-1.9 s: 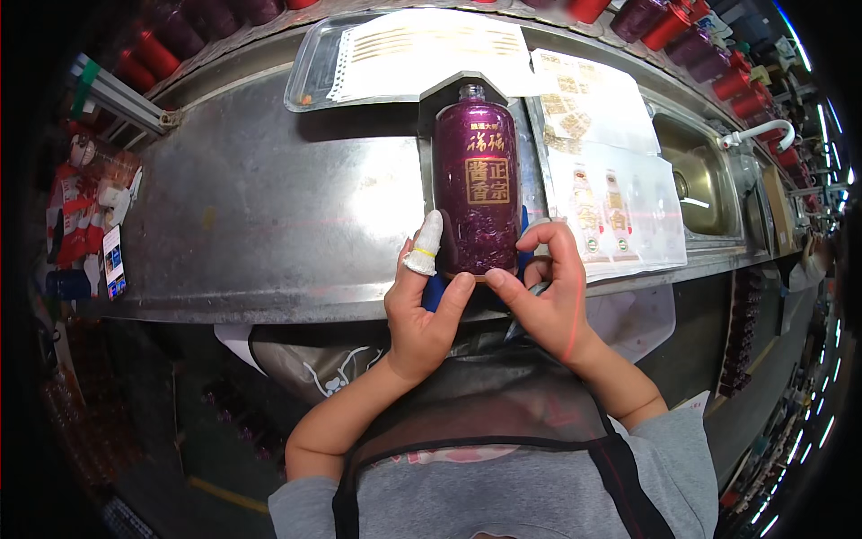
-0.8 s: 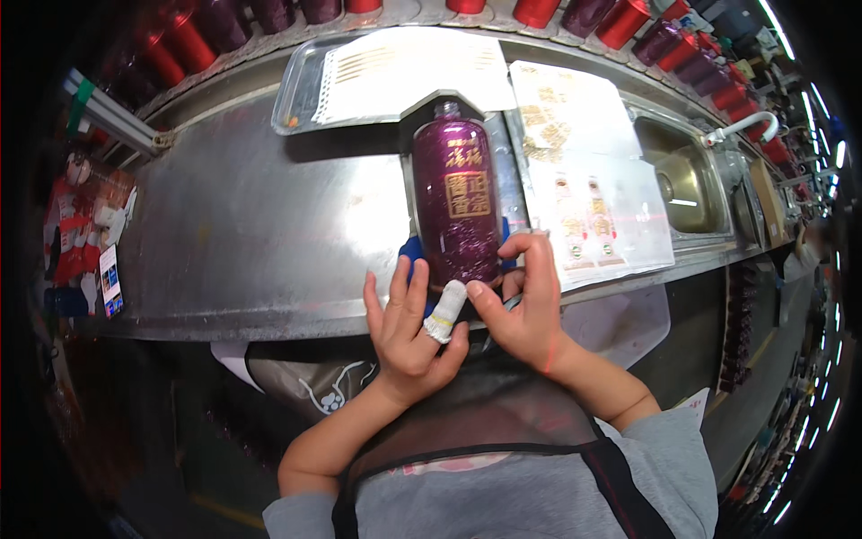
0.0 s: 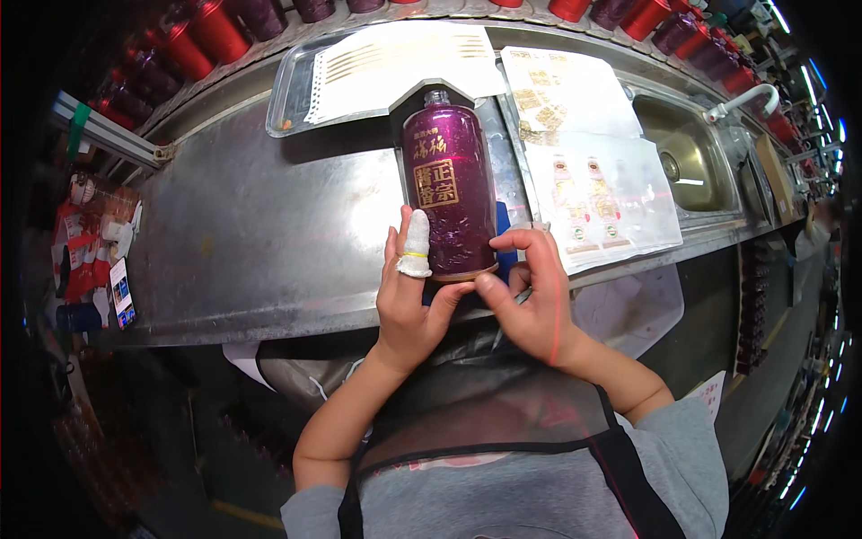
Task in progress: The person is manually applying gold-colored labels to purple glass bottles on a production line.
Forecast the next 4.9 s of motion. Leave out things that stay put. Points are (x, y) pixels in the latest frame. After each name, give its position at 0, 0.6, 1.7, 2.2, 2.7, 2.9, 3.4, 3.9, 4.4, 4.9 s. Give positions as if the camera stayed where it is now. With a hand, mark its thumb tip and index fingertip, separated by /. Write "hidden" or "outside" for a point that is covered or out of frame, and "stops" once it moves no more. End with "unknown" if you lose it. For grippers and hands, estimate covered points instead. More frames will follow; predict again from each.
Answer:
left hand: (468, 284)/(422, 221) (446, 310)/(434, 273) (449, 308)/(452, 274) (450, 311)/(453, 277) (446, 311)/(445, 277) (442, 313)/(444, 280) (450, 310)/(455, 275) (464, 303)/(475, 274) (440, 289)/(415, 234) (446, 280)/(422, 228)
right hand: (490, 277)/(500, 246) (460, 276)/(498, 238) (482, 271)/(496, 240) (481, 271)/(494, 244) (469, 279)/(493, 247) (467, 280)/(489, 249) (479, 268)/(489, 241) (501, 264)/(495, 244) (477, 318)/(464, 296) (501, 307)/(498, 279)

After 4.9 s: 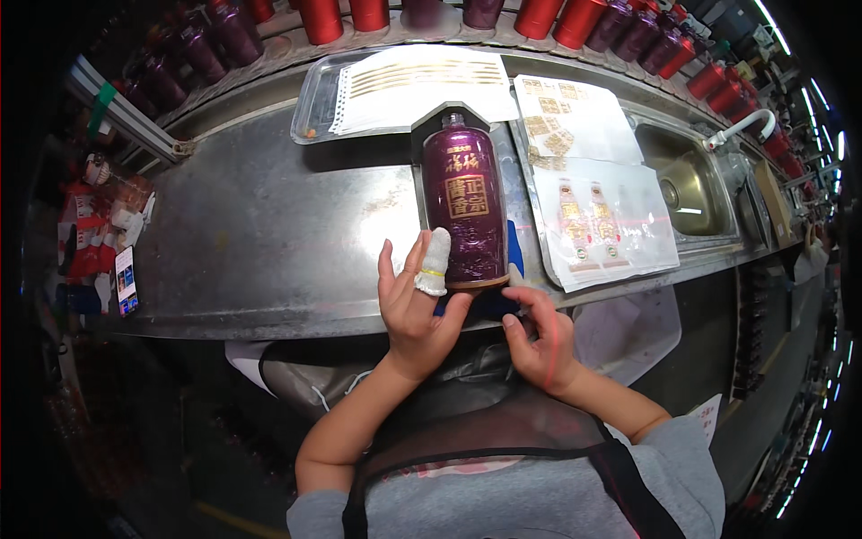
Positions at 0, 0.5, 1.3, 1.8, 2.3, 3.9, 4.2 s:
purple glass bottle: (465, 202) (461, 198) (462, 199) (458, 198) (452, 196) (439, 195) (434, 202)
left hand: (460, 290)/(442, 238) (455, 289)/(438, 237) (486, 292)/(438, 230) (481, 297)/(429, 227) (482, 296)/(499, 259) (433, 280)/(411, 224) (434, 291)/(427, 245)
right hand: (510, 318)/(508, 292) (481, 333)/(463, 310) (504, 331)/(501, 307) (502, 330)/(496, 311) (497, 328)/(492, 311) (477, 313)/(476, 290) (479, 329)/(475, 305)

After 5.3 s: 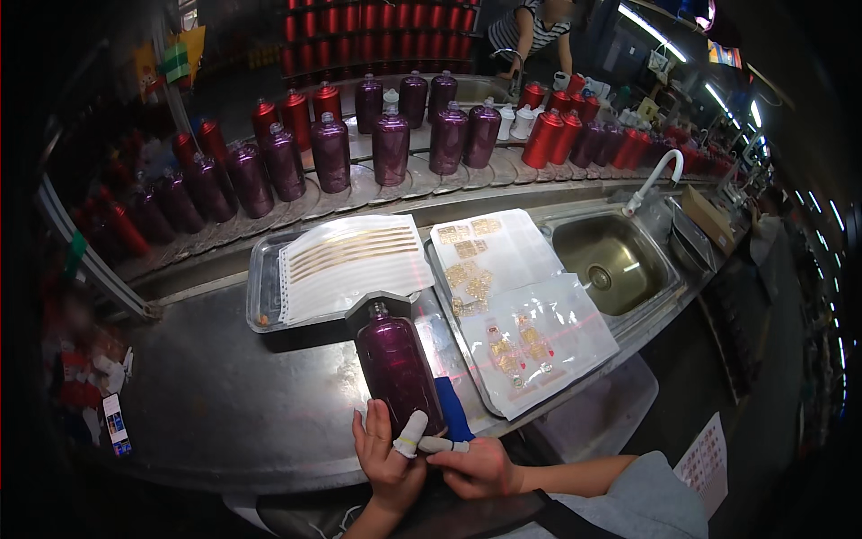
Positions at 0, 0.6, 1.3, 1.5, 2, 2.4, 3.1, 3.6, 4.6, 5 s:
purple glass bottle: (396, 369) (317, 382) (257, 399) (236, 399) (197, 409) (171, 410) (150, 411) (132, 410) (113, 408) (103, 408)
gold character decal label: (533, 344) (533, 344) (533, 344) (533, 344) (533, 344) (533, 344) (349, 398) (319, 391) (418, 325) (374, 328)
small dark blue squeegee: hidden hidden hidden hidden hidden (338, 397) (315, 419) (291, 406) (394, 359) (318, 360)
left hand: (414, 446)/(416, 417) (339, 456)/(333, 430) (282, 487)/(270, 468) (257, 487)/(244, 467) (202, 477)/(184, 446) (192, 474)/(164, 432) (167, 471)/(142, 429) (148, 466)/(126, 427) (126, 458)/(109, 424) (114, 454)/(99, 420)
right hand: (443, 469)/(429, 459) (367, 483)/(349, 472) (313, 495)/(297, 484) (290, 492)/(277, 480) (279, 421)/(275, 406) (316, 349)/(323, 338) (285, 386)/(293, 367) (263, 382)/(269, 370) (384, 333)/(391, 331) (326, 329)/(334, 330)

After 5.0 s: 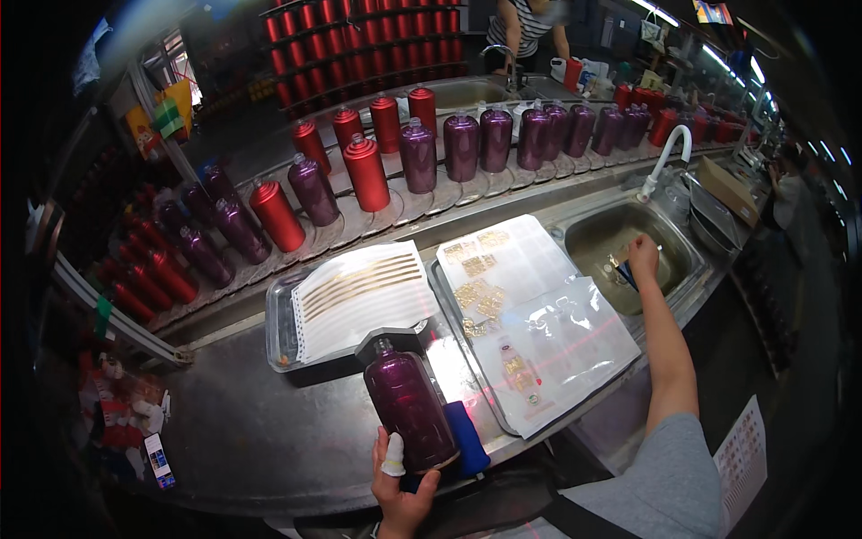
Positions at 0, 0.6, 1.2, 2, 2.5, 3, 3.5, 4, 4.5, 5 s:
purple glass bottle: (408, 407) (358, 415) (350, 408) (344, 403) stops
gold character decal label: (616, 267) (539, 249) (384, 383) (310, 410) (310, 407) (310, 404) stops
small dark blue squeegee: (626, 274) (594, 277) (485, 404) (390, 389) (388, 386) (386, 383) (386, 382) (383, 379) stops
left hand: (436, 472)/(393, 434) (388, 494)/(340, 444) (387, 486)/(321, 427) (368, 467)/(319, 413) unknown
right hand: (638, 243)/(639, 244) (562, 211)/(566, 209) (419, 337)/(421, 327) (319, 357)/(326, 354) unknown

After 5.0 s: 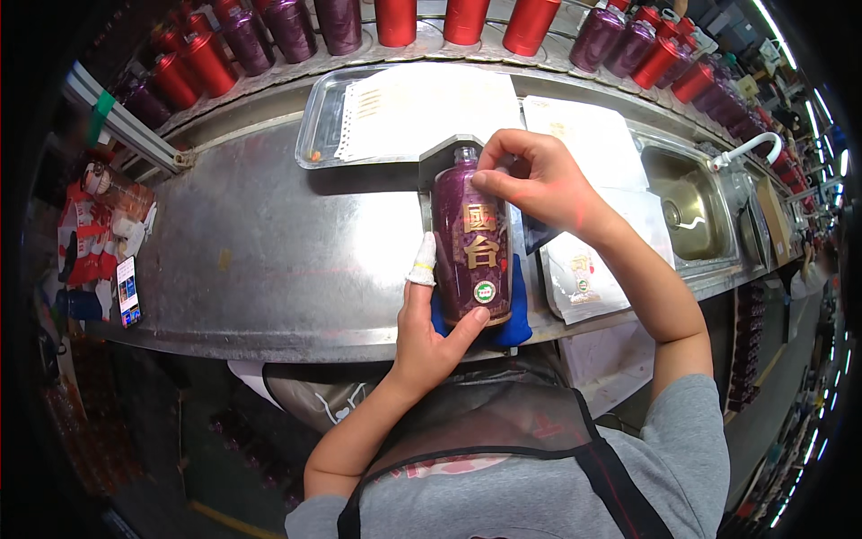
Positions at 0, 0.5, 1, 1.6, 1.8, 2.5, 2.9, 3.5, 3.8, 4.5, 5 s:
gold character decal label: (481, 240) (482, 235) (480, 238) (481, 239) (480, 240) (475, 242) (473, 242) (473, 241) (472, 242) (465, 240) (460, 242)
left hand: (481, 313)/(434, 250) (461, 236)/(421, 188) (466, 209)/(433, 172) (466, 213)/(433, 175) (462, 210)/(432, 173) (456, 180)/(445, 162) (457, 181)/(445, 163) (453, 182)/(442, 165) (452, 177)/(446, 164) (452, 170)/(450, 173) (453, 174)/(452, 178)
right hand: (477, 180)/(484, 176) (512, 208)/(515, 194) (503, 224)/(505, 196) (477, 174)/(491, 162) (486, 169)/(492, 167) (485, 179)/(488, 168) (474, 183)/(483, 168) (474, 177)/(480, 171) (479, 176)/(482, 171) (469, 177)/(476, 172) (463, 194)/(474, 176)

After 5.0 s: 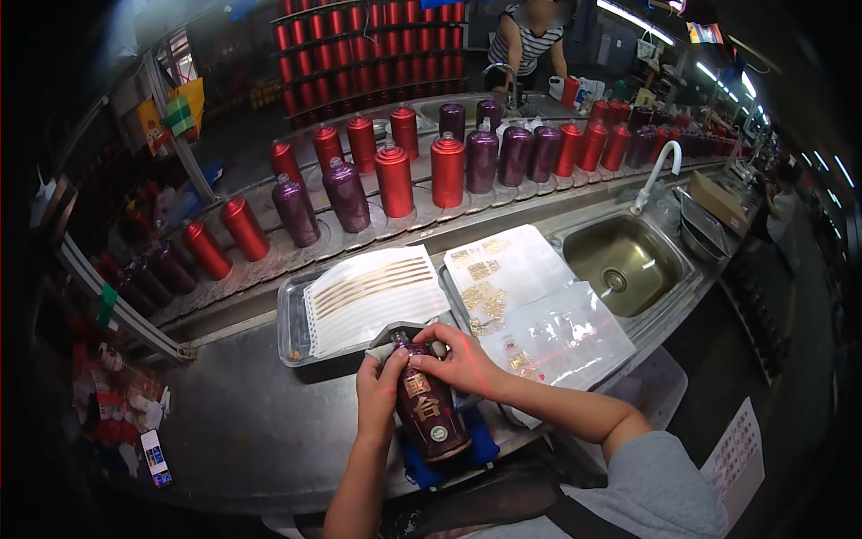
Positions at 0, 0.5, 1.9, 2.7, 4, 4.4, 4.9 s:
left hand: (399, 350)/(402, 350) (404, 349)/(405, 348) (414, 382)/(392, 359) (426, 406)/(408, 386) (439, 440)/(402, 405) (441, 448)/(405, 410) (425, 447)/(404, 415)
right hand: (412, 362)/(420, 343) (417, 359)/(420, 341) (428, 373)/(436, 344) (439, 407)/(454, 369) (468, 420)/(464, 393) (470, 434)/(467, 402) (469, 433)/(469, 400)

